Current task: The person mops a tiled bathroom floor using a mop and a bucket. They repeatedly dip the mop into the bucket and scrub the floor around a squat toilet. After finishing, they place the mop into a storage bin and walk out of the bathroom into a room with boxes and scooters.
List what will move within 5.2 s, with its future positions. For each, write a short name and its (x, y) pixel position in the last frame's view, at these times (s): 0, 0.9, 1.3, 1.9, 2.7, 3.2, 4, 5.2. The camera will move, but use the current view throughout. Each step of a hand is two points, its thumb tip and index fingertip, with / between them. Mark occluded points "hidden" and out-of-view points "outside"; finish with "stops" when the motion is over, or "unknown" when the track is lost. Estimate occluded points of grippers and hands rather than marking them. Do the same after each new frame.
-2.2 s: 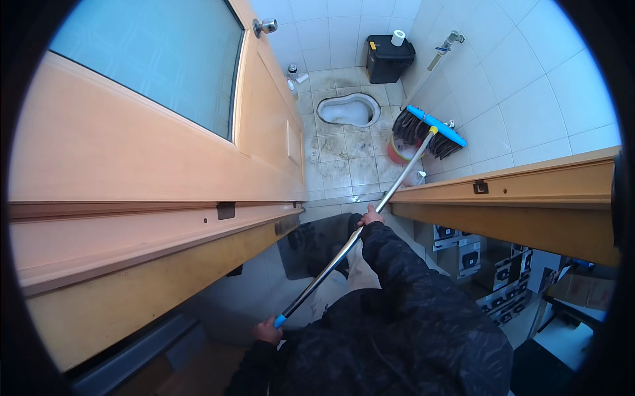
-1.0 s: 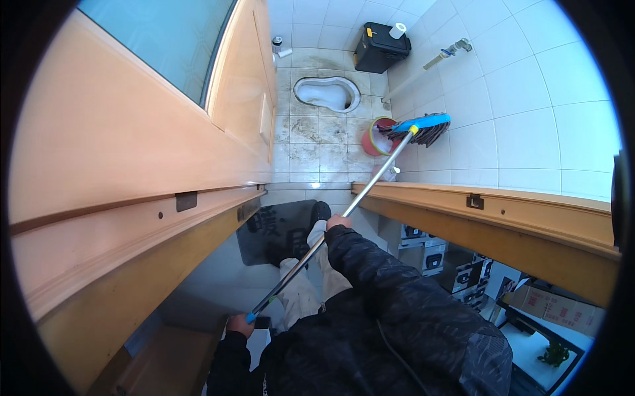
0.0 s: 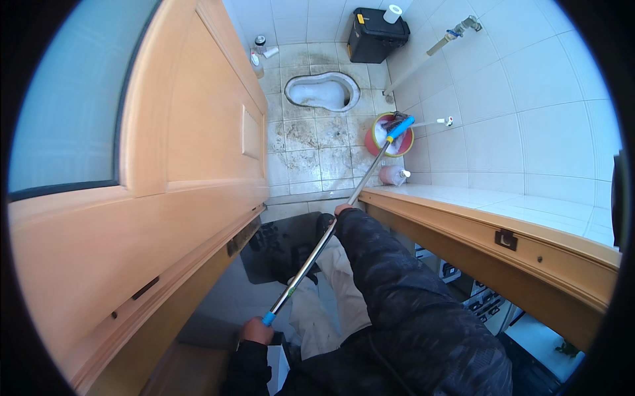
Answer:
mop with blue head and metal handle: (357, 192) (367, 194) (371, 198) (362, 225) (388, 293) (394, 286) (379, 216) (379, 217)
left hand: (268, 326)/(264, 326) (286, 340)/(278, 337) (286, 352)/(277, 345) (298, 346)/(288, 337) (351, 377)/(349, 359) (312, 373)/(314, 364) (360, 264)/(357, 269) (360, 273)/(353, 282)
right hand: (333, 222)/(338, 218) (340, 218)/(341, 218) (338, 224)/(338, 228) (324, 251)/(328, 257) (348, 344)/(343, 342) (347, 347)/(348, 348) (317, 348)/(324, 350) (314, 351)/(322, 353)

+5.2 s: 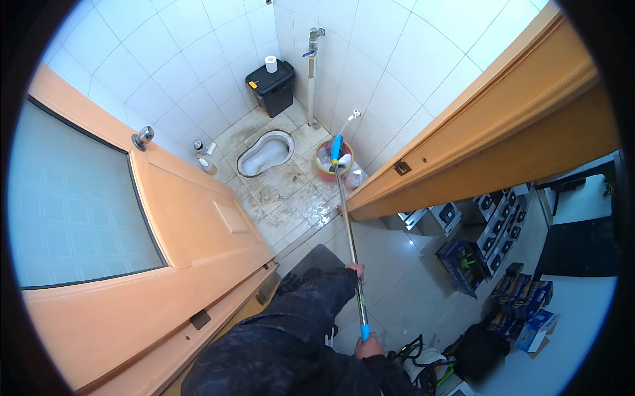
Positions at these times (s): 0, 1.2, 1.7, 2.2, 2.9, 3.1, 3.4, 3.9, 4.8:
mop with blue head and metal handle: (346, 218) (352, 226) (351, 222) (354, 220) (360, 224) (357, 223) (359, 215) (348, 219) (354, 215)
left hand: (364, 265)/(364, 275) (370, 293)/(370, 299) (370, 268)/(368, 275) (379, 317)/(378, 325) (392, 307)/(389, 310) (386, 311)/(384, 314) (387, 305)/(384, 310) (365, 275)/(361, 280) (379, 269)/(376, 271)
right hand: (360, 340)/(369, 340) (366, 370)/(375, 371) (371, 340)/(379, 340) (378, 380)/(387, 379) (388, 392)/(398, 392) outside (381, 392)/(389, 391) (359, 341)/(369, 343) (382, 338)/(389, 341)

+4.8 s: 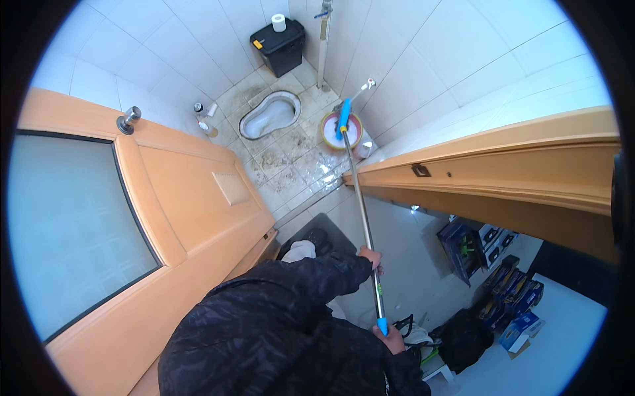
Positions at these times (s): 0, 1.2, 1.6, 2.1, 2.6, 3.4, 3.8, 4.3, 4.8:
mop with blue head and metal handle: (359, 196) (326, 225) (318, 219) (312, 213) (311, 205) (323, 180) (337, 179) (348, 180) (339, 193)
left hand: (379, 254)/(376, 256) (301, 322)/(302, 316) (294, 323)/(291, 308) (286, 319)/(283, 306) (283, 316)/(281, 301) (311, 297)/(303, 291) (331, 318)/(324, 318) (322, 345)/(318, 345) (320, 333)/(316, 334)
right hand: (374, 328)/(380, 330) (311, 252)/(312, 261) (299, 239)/(302, 245) (292, 242)/(298, 245) (288, 236)/(295, 241) (314, 210)/(314, 214) (331, 206)/(332, 214) (328, 244)/(329, 251) (328, 229)/(327, 235)

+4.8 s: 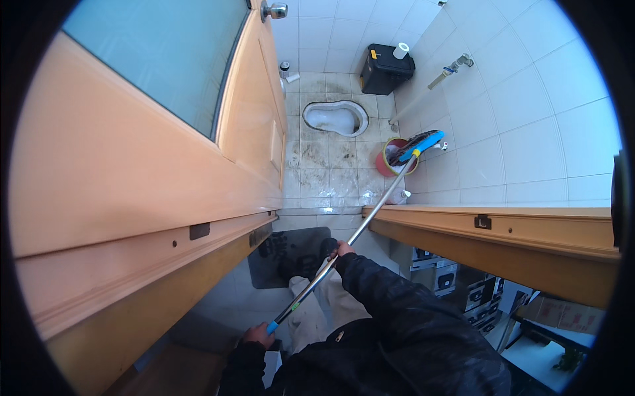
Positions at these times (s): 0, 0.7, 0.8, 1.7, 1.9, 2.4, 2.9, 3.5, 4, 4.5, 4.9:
mop with blue head and metal handle: (372, 215) (365, 203) (365, 209) (393, 208) (384, 211) (369, 213) (383, 214) (392, 212) (371, 217) (382, 219) (400, 217)
left hand: (272, 333)/(266, 332) (294, 303)/(288, 301) (294, 308)/(289, 306) (274, 342)/(269, 341) (278, 341)/(274, 340) (315, 313)/(306, 316) (284, 346)/(275, 342) (283, 345)/(276, 344) (320, 318)/(312, 321) (289, 349)/(282, 346) (284, 353)/(279, 351)
right hand: (338, 241)/(335, 245) (350, 216)/(348, 219) (350, 220)/(347, 222) (339, 254)/(339, 261) (340, 252)/(339, 259) (353, 223)/(352, 227) (339, 258)/(339, 262) (344, 258)/(344, 263) (354, 232)/(353, 234) (337, 272)/(342, 269) (345, 270)/(342, 273)

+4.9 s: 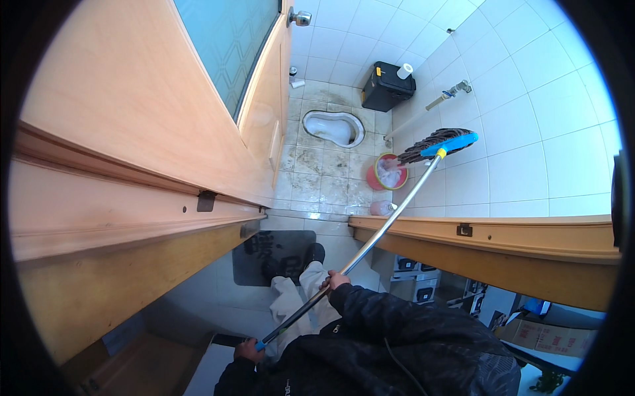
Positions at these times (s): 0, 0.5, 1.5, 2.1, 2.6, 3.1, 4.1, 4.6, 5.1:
mop with blue head and metal handle: (387, 225) (365, 226) (382, 235) (377, 224) (362, 223) (370, 233) (356, 226) (365, 232) (392, 229)
left hand: (262, 348)/(257, 345) (273, 337)/(266, 334) (250, 354)/(242, 350) (254, 347)/(247, 343) (311, 313)/(302, 309) (262, 360)/(253, 355) (291, 320)/(285, 318) (260, 352)/(251, 348) (254, 355)/(246, 351)
right hand: (330, 271)/(326, 273) (328, 258)/(328, 258) (321, 280)/(319, 283) (322, 268)/(320, 270) (350, 228)/(346, 231) (321, 277)/(316, 279) (337, 237)/(335, 240) (322, 270)/(320, 272) (320, 289)/(319, 291)

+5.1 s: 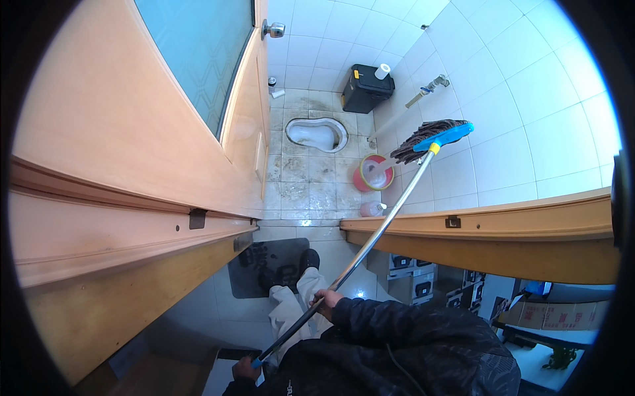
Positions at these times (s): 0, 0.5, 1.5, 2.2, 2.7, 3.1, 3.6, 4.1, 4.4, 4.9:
mop with blue head and metal handle: (382, 229) (349, 229) (379, 230) (348, 231) (350, 230) (372, 229) (359, 222) (348, 225) (355, 231) (383, 217)
left hand: (260, 366)/(252, 363) (284, 339)/(278, 338) (269, 369)/(257, 364) (290, 338)/(287, 333) (265, 348)/(262, 336) (254, 361)/(247, 357) (258, 339)/(254, 337) (295, 327)/(291, 322) (260, 357)/(255, 350) (242, 342)/(238, 340)
right hand: (317, 294)/(316, 296) (331, 249)/(330, 251) (320, 291)/(318, 295) (338, 244)/(337, 249) (322, 259)/(316, 268) (309, 285)/(309, 290) (320, 256)/(321, 260) (337, 234)/(337, 240) (311, 275)/(312, 280) (315, 269)/(313, 276)

